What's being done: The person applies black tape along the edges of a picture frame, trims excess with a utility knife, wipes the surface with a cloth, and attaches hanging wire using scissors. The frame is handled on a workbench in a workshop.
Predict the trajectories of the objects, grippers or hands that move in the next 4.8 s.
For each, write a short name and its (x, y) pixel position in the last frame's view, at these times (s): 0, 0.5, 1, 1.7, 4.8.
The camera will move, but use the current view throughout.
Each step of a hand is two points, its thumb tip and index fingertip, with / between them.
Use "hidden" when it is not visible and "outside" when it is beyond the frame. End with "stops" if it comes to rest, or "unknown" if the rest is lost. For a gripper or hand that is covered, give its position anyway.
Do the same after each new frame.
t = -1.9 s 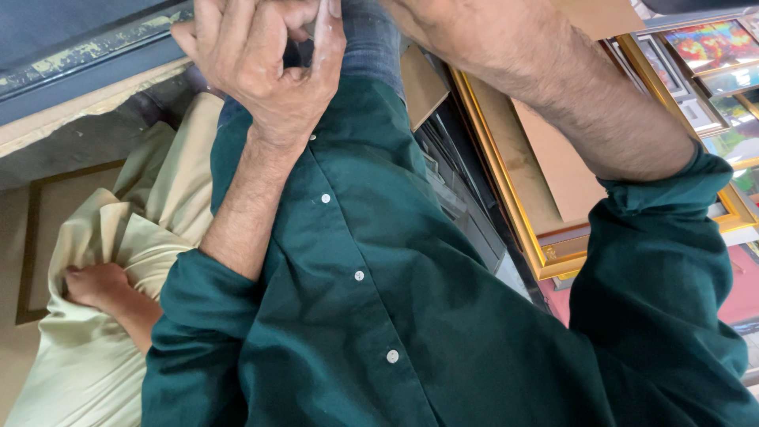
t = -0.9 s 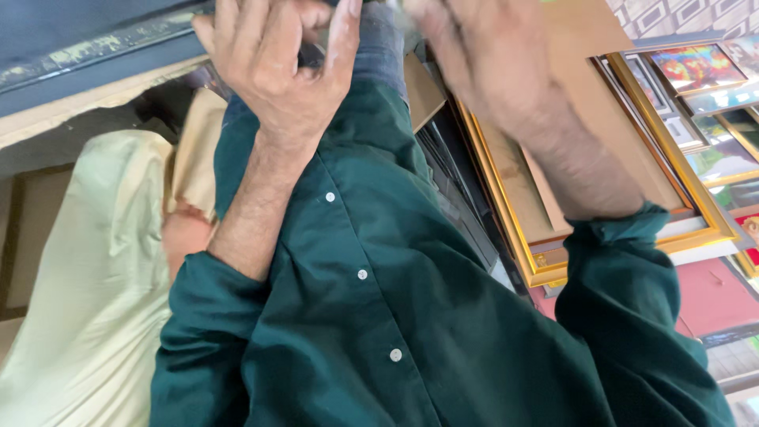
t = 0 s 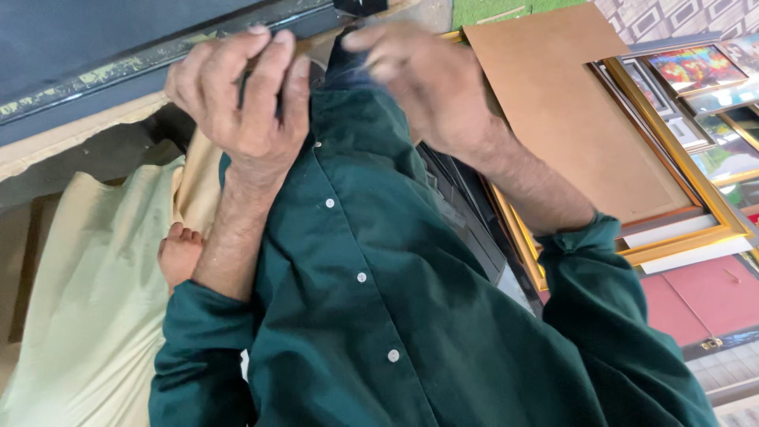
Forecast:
red and black utility knife: hidden hidden (415, 139) (454, 107) outside
right hand: (380, 62)/(384, 55) (343, 66)/(356, 62) (436, 85)/(421, 75) (440, 89)/(489, 47) unknown

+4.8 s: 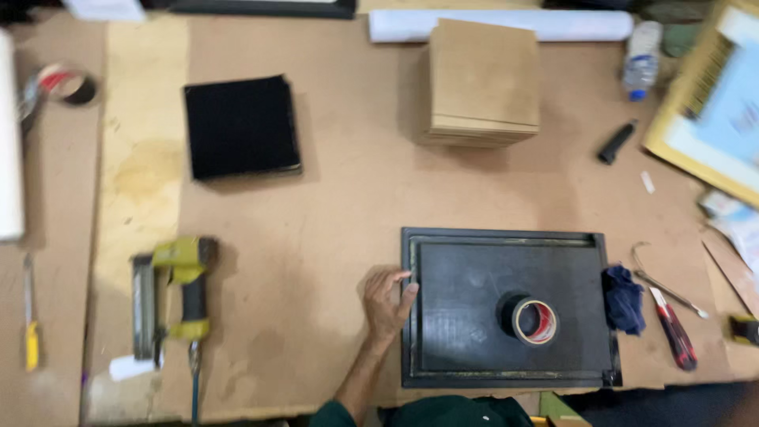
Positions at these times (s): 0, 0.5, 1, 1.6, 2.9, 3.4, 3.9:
red and black utility knife: (674, 330) (674, 330) (674, 330) (674, 330) (662, 268) (591, 231) (628, 245)
left hand: (414, 284)/(406, 275) (399, 291)/(396, 281) (383, 363)/(385, 350) (531, 378)/(518, 361) unknown

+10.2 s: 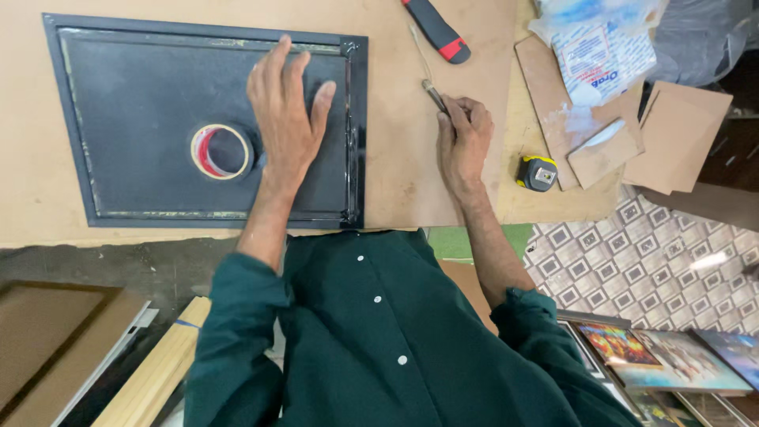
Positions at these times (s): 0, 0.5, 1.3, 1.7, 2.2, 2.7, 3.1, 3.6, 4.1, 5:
roll of black tape: (224, 152) (224, 152) (304, 263) (358, 284) (391, 293) (358, 274) (319, 247) (279, 250) (281, 256) (338, 220)
left hand: (332, 85)/(300, 57) (255, 190)/(168, 113) (247, 329)/(258, 231) (306, 384)/(309, 308) (357, 352)/(351, 320) (340, 287)/(330, 277) (296, 240)/(273, 217) (252, 248)/(234, 226) (258, 263)/(240, 238) (107, 199)/(72, 199)
right hand: (441, 120)/(446, 99) (386, 177)/(399, 158) (261, 294)/(286, 278) (315, 310)/(336, 313) (359, 314)/(377, 313) (332, 331)/(361, 288) (295, 307)/(321, 262) (256, 296)/(270, 249) (272, 292)/(272, 249) (345, 236)/(352, 219)

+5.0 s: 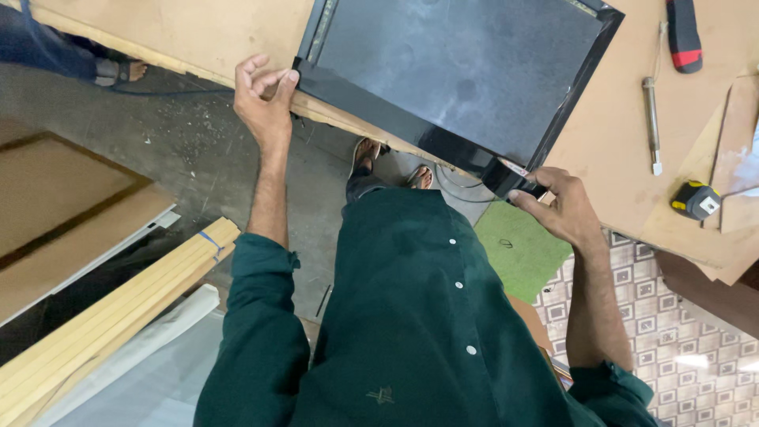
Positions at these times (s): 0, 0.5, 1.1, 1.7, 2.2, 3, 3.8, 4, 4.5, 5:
roll of black tape: (512, 180) (512, 182) (510, 179) (509, 179) (510, 179) (581, 208) (563, 206) (563, 206) (560, 198) (550, 197)
left hand: (294, 73)/(264, 58) (301, 76)/(272, 62) (299, 77)/(276, 67) (298, 76)/(282, 81) (292, 76)/(268, 67) (353, 140)/(308, 85) (341, 143)/(296, 85) (339, 144)/(295, 86) (339, 144)/(296, 86) (419, 205)/(397, 145)
right hand: (516, 198)/(523, 185) (513, 195)/(519, 188) (509, 192)/(515, 188) (508, 191)/(514, 186) (508, 190)/(516, 187) (562, 228)/(586, 216) (543, 217)/(565, 207) (542, 217)/(564, 210) (538, 207)/(558, 193) (534, 203)/(553, 192)

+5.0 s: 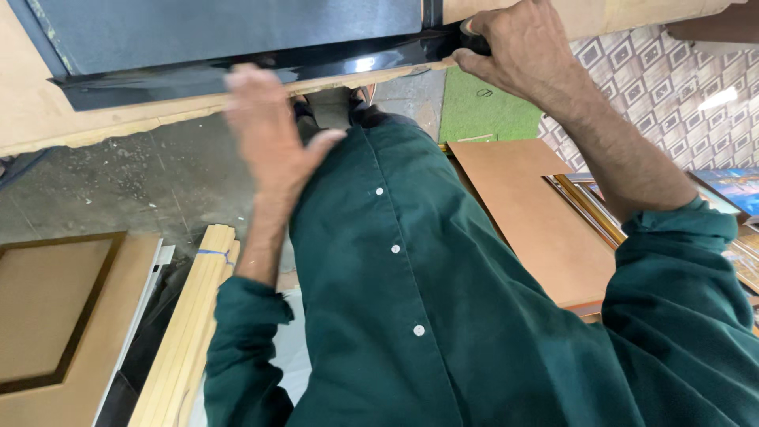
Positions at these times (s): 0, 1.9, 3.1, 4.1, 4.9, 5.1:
roll of black tape: (476, 38) (500, 26) (502, 41) hidden hidden hidden
red and black utility knife: hidden hidden (505, 5) outside (492, 47) (475, 48)
left hand: (335, 138)/(266, 81) (474, 35)/(482, 18) (478, 42)/(489, 28) (406, 42)/outside (404, 44)/outside (403, 46)/(384, 3)

